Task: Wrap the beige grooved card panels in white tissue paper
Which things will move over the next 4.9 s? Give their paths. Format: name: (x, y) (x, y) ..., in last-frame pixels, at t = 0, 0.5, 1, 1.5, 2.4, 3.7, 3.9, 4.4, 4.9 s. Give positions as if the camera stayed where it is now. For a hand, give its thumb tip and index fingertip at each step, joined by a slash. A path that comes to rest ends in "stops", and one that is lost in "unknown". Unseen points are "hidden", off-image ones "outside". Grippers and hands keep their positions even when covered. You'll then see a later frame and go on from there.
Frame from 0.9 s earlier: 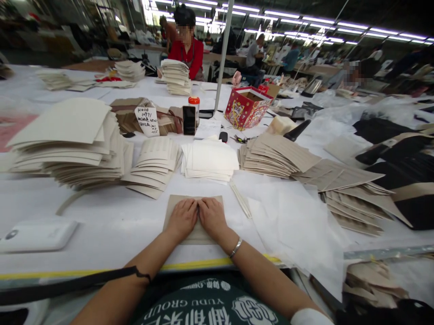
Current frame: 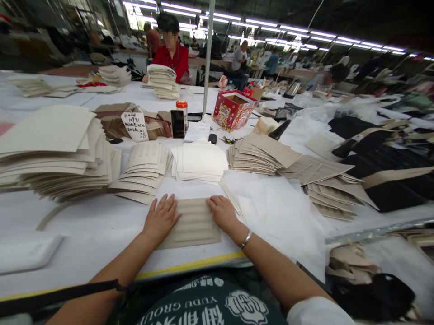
beige covered grooved panel: (190, 222) (190, 222) (190, 222) (190, 222) (190, 222) (190, 222) (186, 227) (188, 216) (189, 212)
flat cream scraper stick: (231, 198) (231, 198) (222, 188) (216, 189) (180, 207) (221, 217) (232, 227) (252, 219) (207, 191)
left hand: (178, 214)/(177, 202) (176, 215)/(175, 202) (183, 230)/(177, 209) unknown
right hand: (213, 207)/(206, 201) (226, 229)/(219, 222) (227, 195)/(226, 190) (211, 194)/(211, 194) (174, 216)/(173, 217) (211, 217)/(210, 218) (230, 226)/(225, 223) (241, 218)/(236, 219) (202, 196)/(201, 201)

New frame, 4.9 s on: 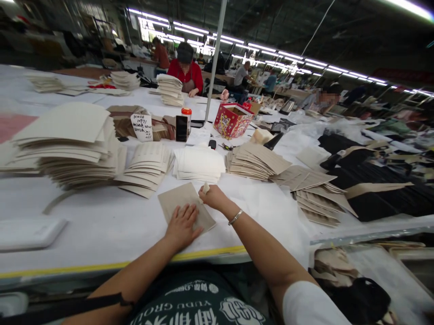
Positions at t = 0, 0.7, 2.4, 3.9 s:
beige covered grooved panel: (186, 208) (186, 209) (176, 221) (176, 221)
flat cream scraper stick: (205, 189) (204, 190) (199, 187) (203, 229)
left hand: (202, 228)/(198, 211) (198, 229)/(199, 213) (196, 235)/(191, 208) (187, 247)/(185, 211)
right hand: (201, 192)/(200, 197) (200, 192)/(200, 198) (196, 188)/(194, 194) (195, 224)/(194, 232)

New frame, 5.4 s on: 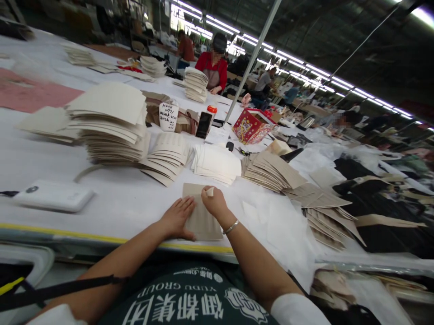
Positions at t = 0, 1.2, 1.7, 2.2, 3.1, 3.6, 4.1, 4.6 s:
beige covered grooved panel: (201, 213) (201, 213) (201, 213) (201, 213) (204, 217) (213, 222) (213, 217) (218, 223)
flat cream scraper stick: (210, 192) (203, 208) (201, 201) (205, 192) (215, 226) (250, 225) (251, 235) (251, 246)
left hand: (194, 241)/(194, 204) (182, 235)/(185, 201) (184, 237)/(188, 202) (182, 237)/(187, 202) (185, 231)/(188, 203) (198, 233)/(192, 221) (204, 233)/(207, 211) (202, 200)/(194, 192)
right hand: (206, 194)/(204, 199) (197, 208)/(195, 213) (196, 203)/(194, 208) (201, 192)/(198, 196) (211, 227)/(210, 231) (244, 220)/(240, 222) unknown

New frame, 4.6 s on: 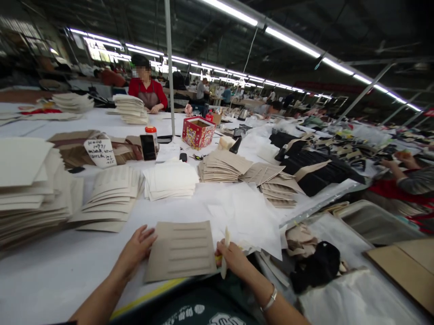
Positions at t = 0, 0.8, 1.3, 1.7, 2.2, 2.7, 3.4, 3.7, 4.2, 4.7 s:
beige covered grooved panel: (181, 250) (228, 162) stops
flat cream scraper stick: (225, 252) (250, 177) (250, 174) (250, 172) (205, 206) (195, 205) hidden hidden hidden (207, 212)
cream grooved card panel: (116, 181) (116, 181) (116, 181) (116, 181) (115, 185) (110, 188) (168, 247) stops
beige cover sheet with white back: hidden hidden hidden hidden (172, 180) (172, 180) (173, 179) (175, 178) (181, 174) (171, 186)
left hand: (159, 234)/(152, 226) (153, 238)/(152, 234) (157, 242)/(157, 239) (151, 243)/(152, 238) (124, 195)/(116, 191) (92, 187)/(95, 183) (135, 250)/(146, 243) (145, 212)/(153, 205) (156, 187)/(156, 186) (158, 201)/(159, 203)
right hand: (218, 243)/(218, 255) (243, 169)/(244, 176) unknown

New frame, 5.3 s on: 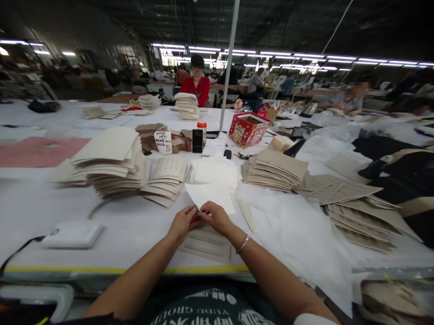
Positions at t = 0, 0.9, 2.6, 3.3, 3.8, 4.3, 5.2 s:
cream grooved card panel: (205, 242) (205, 242) (205, 242) (200, 231) (197, 239) stops
beige cover sheet with white back: (210, 198) (218, 223) (206, 212) (165, 214) (184, 228) (200, 251) (228, 257)
translucent white backing paper: hidden hidden (289, 225) (301, 238) stops
left hand: (198, 208)/(200, 210) (202, 237)/(201, 241) (182, 208)/(180, 202) (151, 211)/(144, 190) (167, 228)/(168, 210) (165, 250)/(165, 232) (187, 255)/(183, 254)
right hand: (200, 214)/(201, 216) (200, 243)/(200, 247) (329, 217)/(321, 214) (212, 253)/(215, 232) (205, 291)/(208, 232) unknown

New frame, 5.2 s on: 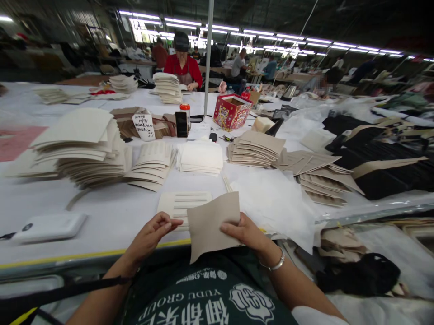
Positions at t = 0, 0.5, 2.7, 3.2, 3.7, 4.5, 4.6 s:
beige cover sheet with white back: (214, 226) (218, 216) (184, 202) (184, 201) (184, 201) (184, 206) (185, 206)
right hand: (221, 229)/(214, 224) (229, 226)/(213, 208) (211, 209)/(215, 213) (212, 210)/(214, 212) (212, 210)/(214, 212) (210, 213)/(213, 216) (211, 213)/(213, 217)

